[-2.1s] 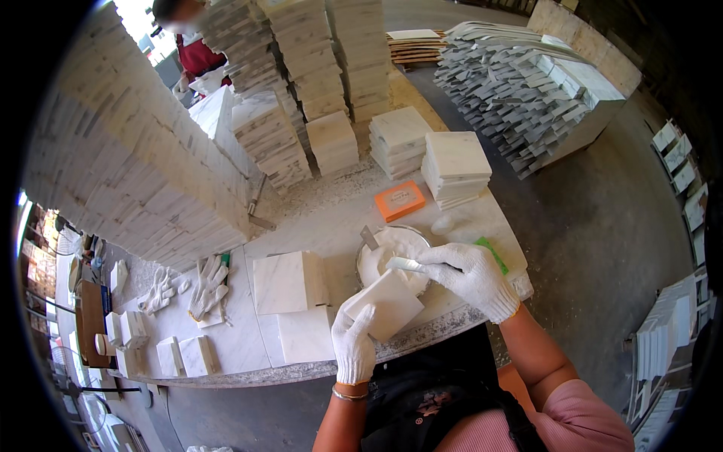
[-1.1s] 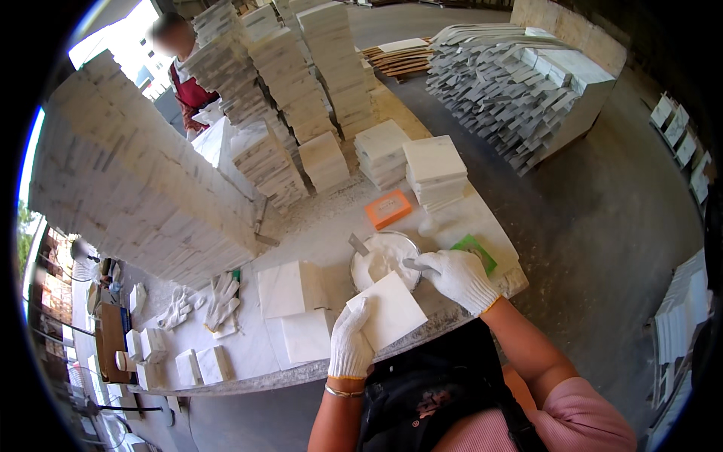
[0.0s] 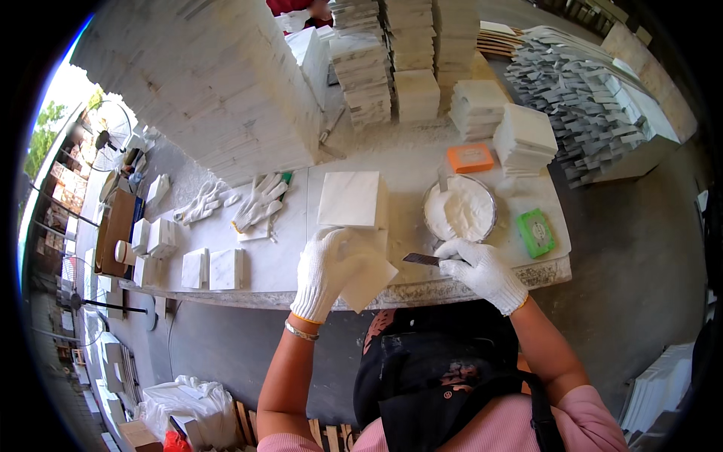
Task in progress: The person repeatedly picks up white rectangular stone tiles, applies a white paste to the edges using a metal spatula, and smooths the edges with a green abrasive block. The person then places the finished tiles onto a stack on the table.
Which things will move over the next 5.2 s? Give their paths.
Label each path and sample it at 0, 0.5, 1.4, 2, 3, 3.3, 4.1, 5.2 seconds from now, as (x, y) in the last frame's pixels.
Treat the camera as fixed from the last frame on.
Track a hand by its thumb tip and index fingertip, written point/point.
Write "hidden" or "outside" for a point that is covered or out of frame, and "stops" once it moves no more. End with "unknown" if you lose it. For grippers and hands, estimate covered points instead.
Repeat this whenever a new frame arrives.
white square stone tile: (358, 271) (362, 271) (363, 271) (363, 270) (372, 272) (381, 270) stops
flat metal spatula: (428, 261) (388, 263) (392, 252) (383, 273) (475, 234) stops
green abrasive block: (537, 233) (537, 233) (537, 233) (537, 233) (537, 233) (536, 227) (424, 271) (420, 264)
left hand: (360, 256)/(347, 235) (380, 301)/(347, 248) (379, 301)/(348, 249) (379, 298)/(348, 251) (384, 298)/(377, 250) (389, 302)/(382, 245) (393, 299)/(386, 244) (393, 296)/(385, 246)
right hand: (445, 268)/(441, 259) (405, 264)/(395, 251) (414, 258)/(403, 244) (401, 277)/(388, 264) (486, 227)/(491, 219) (529, 237)/(541, 208) (423, 272)/(428, 242) (419, 269)/(426, 233)

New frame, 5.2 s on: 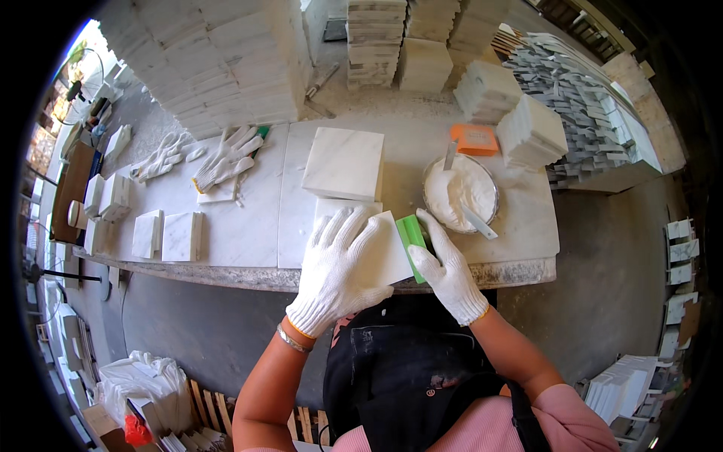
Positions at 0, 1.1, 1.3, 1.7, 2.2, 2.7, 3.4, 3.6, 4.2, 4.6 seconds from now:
white square stone tile: (375, 252) (372, 249) (371, 250) (369, 251) (368, 250) (368, 248) (364, 251) (389, 251) (423, 241) (433, 246)
green abrasive block: (415, 246) (408, 239) (409, 249) (447, 263) (525, 222) stops
left hand: (382, 281)/(381, 223) (379, 283)/(378, 220) (379, 282)/(377, 220) (376, 281)/(373, 220) (382, 285)/(379, 219) (385, 283)/(376, 218) (390, 278)/(380, 215) (398, 283)/(372, 208) (415, 250)/(410, 231) (427, 254)/(425, 238)
right hand: (414, 252)/(423, 213) (407, 248)/(418, 207) (405, 264)/(422, 216) (446, 275)/(459, 231) (530, 227)/(539, 210) (419, 270)/(395, 258) (397, 271)/(392, 269) (413, 266)/(411, 256) (451, 249)/(452, 238) (497, 229)/(500, 212)

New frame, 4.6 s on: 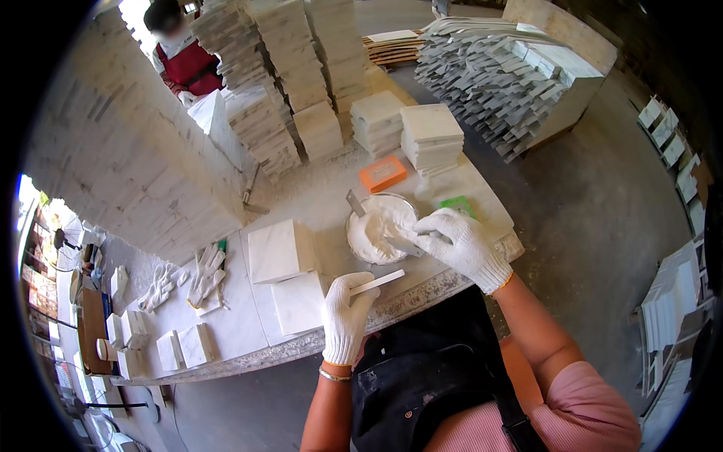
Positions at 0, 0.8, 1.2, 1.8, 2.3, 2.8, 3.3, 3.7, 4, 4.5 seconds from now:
flat metal spatula: (406, 246) (409, 232) (381, 266) (384, 279) (385, 283) (384, 283) (384, 276) (385, 278) (382, 290) (386, 276)
right hand: (419, 245)/(416, 229) (427, 235)/(424, 229) (399, 258)/(383, 250) (399, 266)/(381, 265) (401, 268)/(383, 271) (406, 263)/(382, 270) (405, 266)/(386, 261) (406, 268)/(385, 264) (401, 271)/(377, 279) (408, 269)/(388, 263)

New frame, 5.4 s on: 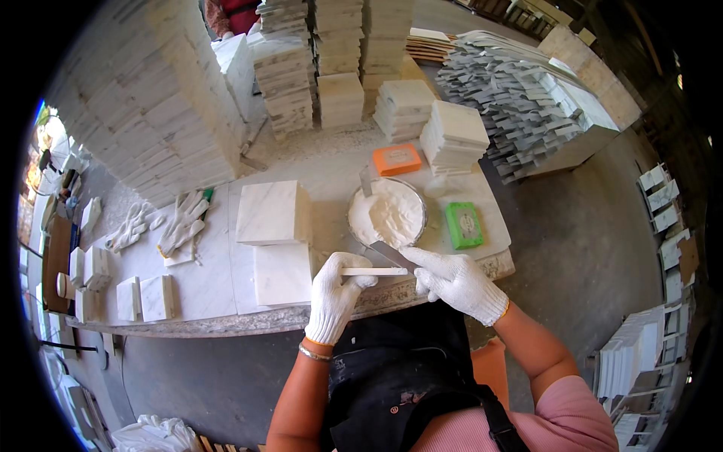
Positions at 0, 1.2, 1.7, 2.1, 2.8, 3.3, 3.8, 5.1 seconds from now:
white square stone tile: (374, 271) (377, 274) (376, 273) (377, 273) (386, 296) (394, 326) (391, 334) (369, 327)
flat metal spatula: (394, 255) (407, 249) (398, 253) (400, 252) (453, 258) (463, 269) (468, 280) (420, 237)
left hand: (372, 279)/(364, 267) (371, 281)/(365, 268) (370, 279)/(364, 268) (370, 279)/(366, 266) (376, 284)/(369, 279) (385, 308)/(377, 301) (378, 313)/(375, 307) (366, 339)/(351, 321)
right hand: (419, 273)/(404, 250) (428, 268)/(416, 245) (418, 273)/(409, 250) (421, 273)/(413, 247) (460, 282)/(454, 262) (469, 284)/(461, 291) (473, 289)/(462, 292) (400, 337)/(390, 305)

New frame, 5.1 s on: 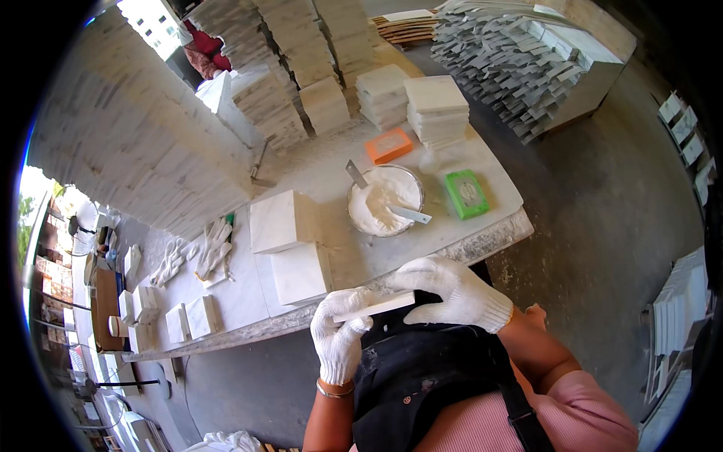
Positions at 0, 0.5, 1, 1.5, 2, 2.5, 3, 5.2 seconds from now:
white square stone tile: (375, 307) (395, 298) (384, 300) (321, 304) (315, 298) (316, 298) (320, 293) (313, 295)
flat metal spatula: (409, 214) (409, 214) (409, 214) (403, 209) (409, 212) (375, 247) (349, 289) (340, 286)
left hand: (372, 320)/(359, 305) (393, 324)/(385, 319) (334, 325)/(340, 282) (317, 313)/(326, 302) (314, 306)/(318, 293) (316, 306)/(325, 300) (317, 303)/(328, 300) (304, 301)/(310, 296)
right hand: (411, 315)/(394, 284) (415, 284)/(398, 279) (404, 285)/(385, 279) (406, 216)/(405, 203) (412, 216)/(412, 210) (390, 248)/(379, 237) (358, 291)/(339, 283) (361, 293)/(343, 275)

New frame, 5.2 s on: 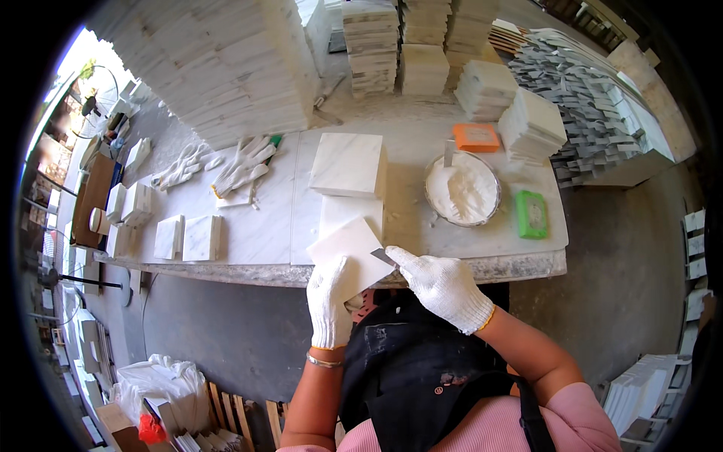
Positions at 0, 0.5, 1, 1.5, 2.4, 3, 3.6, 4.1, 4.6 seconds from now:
white square stone tile: (351, 259) (350, 259) (350, 258) (352, 261) (379, 274) (406, 283) (423, 302) (434, 249) (439, 242)
flat metal spatula: (391, 260) (386, 261) (373, 277) (377, 304) (488, 237) (495, 211) stops
left hand: (340, 262)/(346, 259) (339, 261)/(346, 263) (337, 261)/(347, 262) (337, 262)/(345, 258) (365, 279)/(371, 275) (385, 280)/(395, 279) (391, 286)/(411, 294) (419, 286)/(390, 240) (440, 250)/(434, 233)
right hand: (406, 273)/(395, 249) (402, 275)/(388, 250) (391, 284)/(377, 260) (397, 309)/(379, 292) (492, 256)/(489, 227) (466, 278)/(476, 232) (442, 311)/(439, 287) (449, 262)/(456, 248) (485, 253)/(487, 233)

